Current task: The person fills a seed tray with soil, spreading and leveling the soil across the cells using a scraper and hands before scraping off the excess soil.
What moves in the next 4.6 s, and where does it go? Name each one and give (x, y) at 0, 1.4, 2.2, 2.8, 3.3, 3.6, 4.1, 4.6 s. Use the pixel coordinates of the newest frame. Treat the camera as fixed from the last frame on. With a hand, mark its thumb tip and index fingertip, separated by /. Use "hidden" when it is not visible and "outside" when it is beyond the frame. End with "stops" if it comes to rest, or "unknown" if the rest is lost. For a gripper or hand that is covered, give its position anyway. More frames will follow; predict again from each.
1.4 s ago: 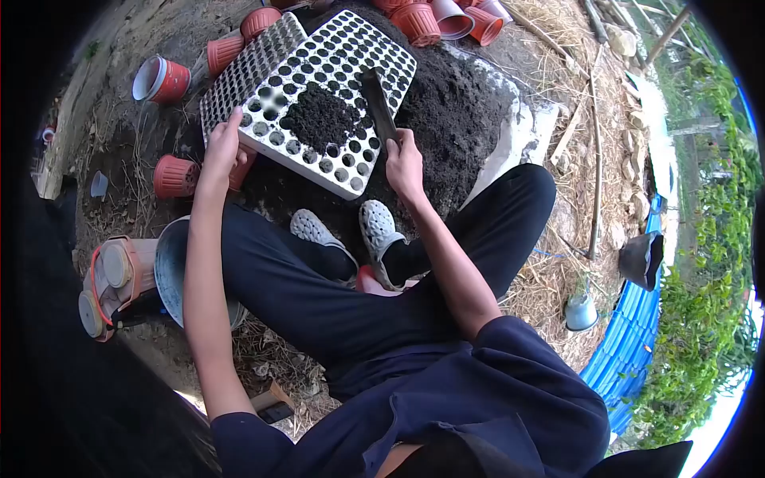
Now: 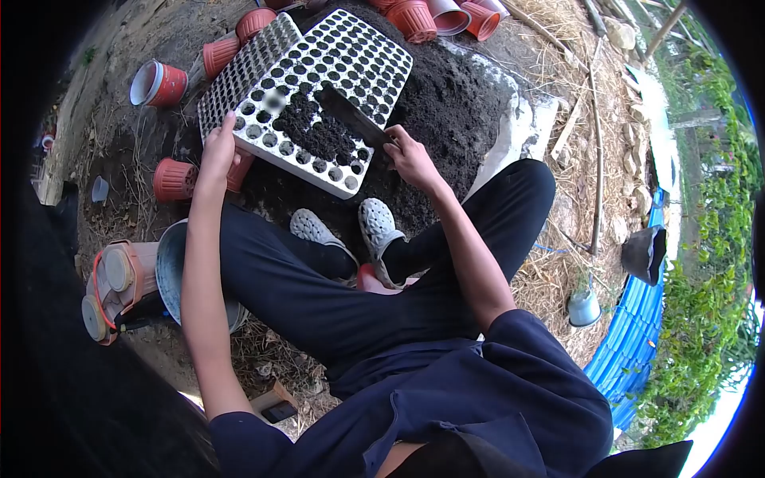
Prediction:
flat bamboo scraper: (356, 118) (335, 131) (298, 153) (335, 127) (332, 145) (333, 153) stops
right hand: (387, 145)/(388, 136) (382, 146)/(374, 136) (342, 199)/(330, 171) (363, 178)/(362, 158) (362, 188)/(363, 170) (359, 193)/(359, 178) (360, 197)/(360, 185) (366, 201)/(368, 182)

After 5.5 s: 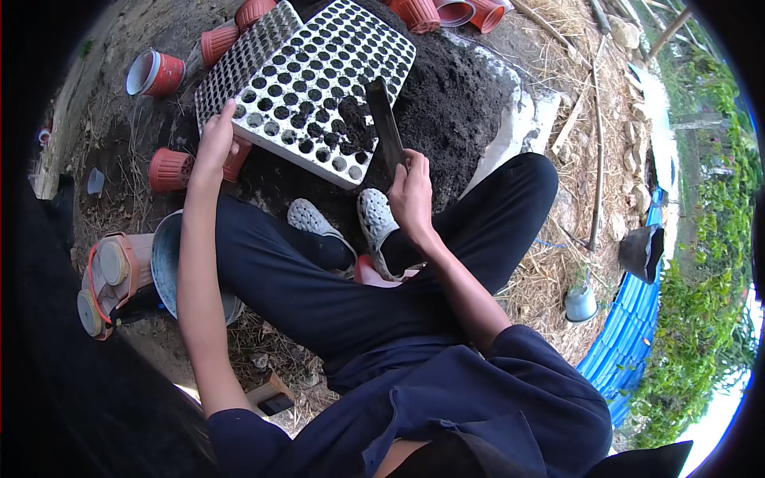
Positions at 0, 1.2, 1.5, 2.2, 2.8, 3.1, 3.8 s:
flat bamboo scraper: (386, 128) (369, 145) (386, 123) (362, 141) (356, 114) (320, 119) (306, 130)
right hand: (401, 165)/(406, 152) (409, 171)/(406, 158) (412, 160)/(414, 147) (398, 170)/(396, 158) (373, 155)/(385, 141) (342, 159)/(349, 153) (338, 161)/(349, 153)

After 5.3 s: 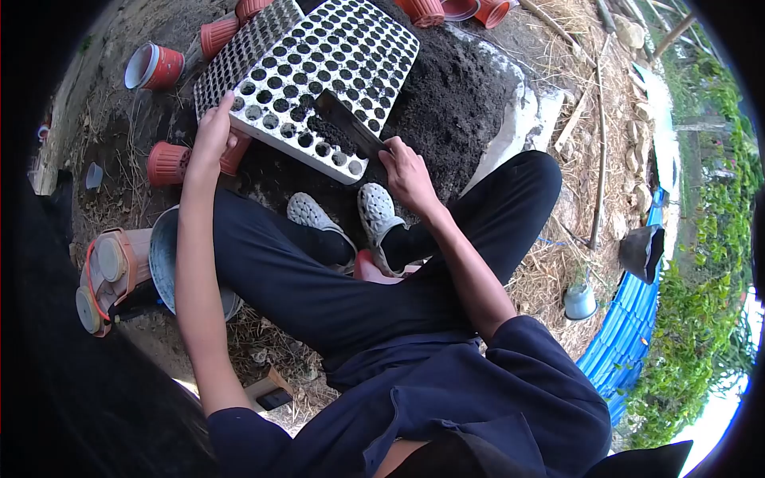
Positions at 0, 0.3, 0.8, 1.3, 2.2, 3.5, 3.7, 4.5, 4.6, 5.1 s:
flat bamboo scraper: (353, 125) (350, 133) (377, 120) (356, 137) (435, 130) (390, 102) (335, 103) (286, 100) (287, 101) (296, 78)
right hand: (383, 153)/(388, 151) (388, 157)/(389, 152) (405, 155)/(407, 145) (393, 173)/(394, 162) (434, 139)/(429, 136) (393, 124)/(397, 121) (357, 131)/(362, 124) (327, 142)/(321, 122) (329, 142)/(324, 122) (308, 122)/(326, 93)

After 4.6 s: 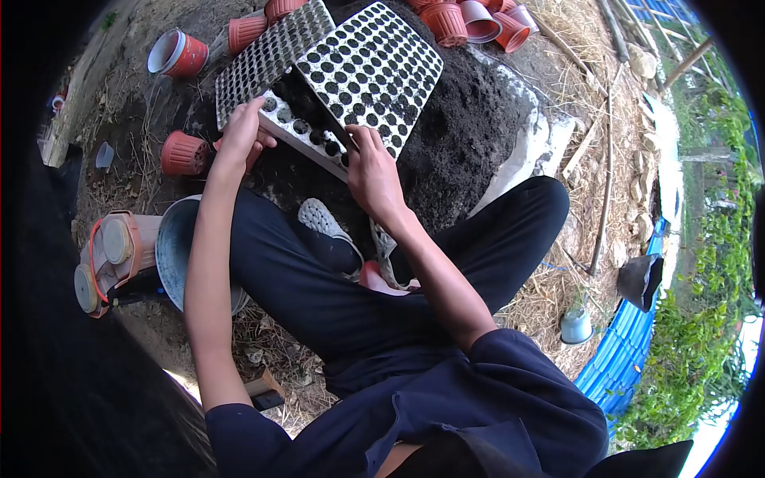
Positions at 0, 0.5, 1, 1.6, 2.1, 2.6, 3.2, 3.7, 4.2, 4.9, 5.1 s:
flat bamboo scraper: (318, 106) (329, 85) (346, 83) (524, 122) (379, 103) (335, 114) (326, 98) (319, 103) (333, 96) (321, 99) (343, 94)
right hand: (356, 152)/(352, 131) (336, 130)/(356, 103) (345, 128)/(366, 105) (500, 121)/(516, 132) (388, 136)/(397, 131) (350, 148)/(357, 139) (358, 131)/(360, 120) (355, 135)/(356, 123) (359, 132)/(361, 120) (355, 132)/(361, 119) (362, 131)/(369, 121)

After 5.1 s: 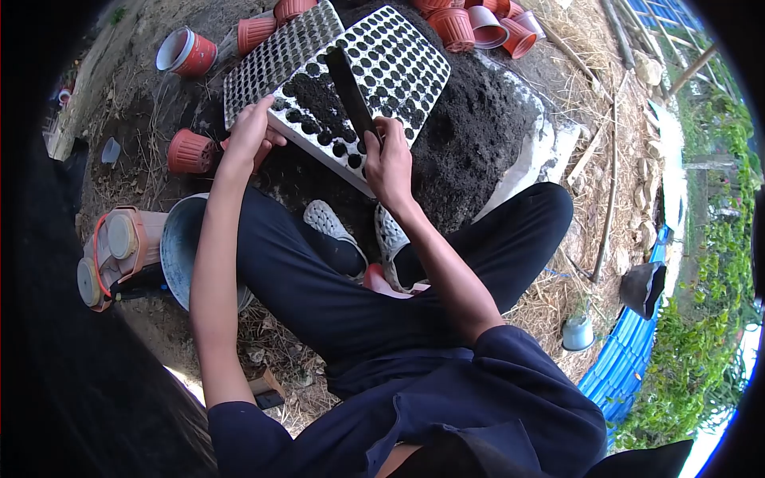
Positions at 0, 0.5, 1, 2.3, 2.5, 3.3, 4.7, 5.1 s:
flat bamboo scraper: (351, 97) (323, 108) (321, 114) (320, 116) (318, 118) (332, 110) (454, 107) (361, 115)
right hand: (370, 134)/(377, 125) (355, 142)/(359, 130) (356, 145)/(358, 133) (351, 149)/(357, 137) (350, 151)/(354, 137) (360, 148)/(365, 138) (455, 117)/(456, 116) (375, 142)/(379, 136)

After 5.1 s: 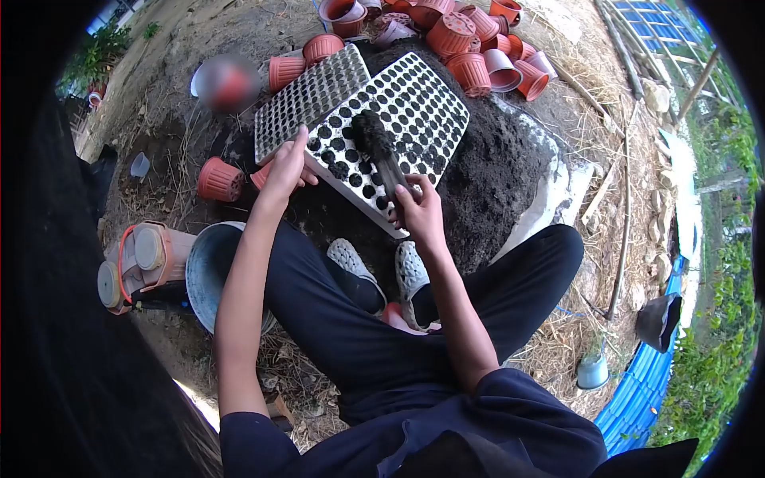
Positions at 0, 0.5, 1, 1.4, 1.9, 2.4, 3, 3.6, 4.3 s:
flat bamboo scraper: (385, 161) (364, 158) (381, 143) (336, 127) (368, 118) (456, 118) (356, 111) (492, 134) (488, 139)
right hand: (397, 188)/(401, 182) (381, 196)/(386, 180) (381, 189)/(391, 164) (356, 174)/(360, 144) (378, 165)/(387, 140) (435, 154)/(441, 156) (354, 157)/(362, 159) (465, 168)/(463, 169) (471, 173)/(472, 180)

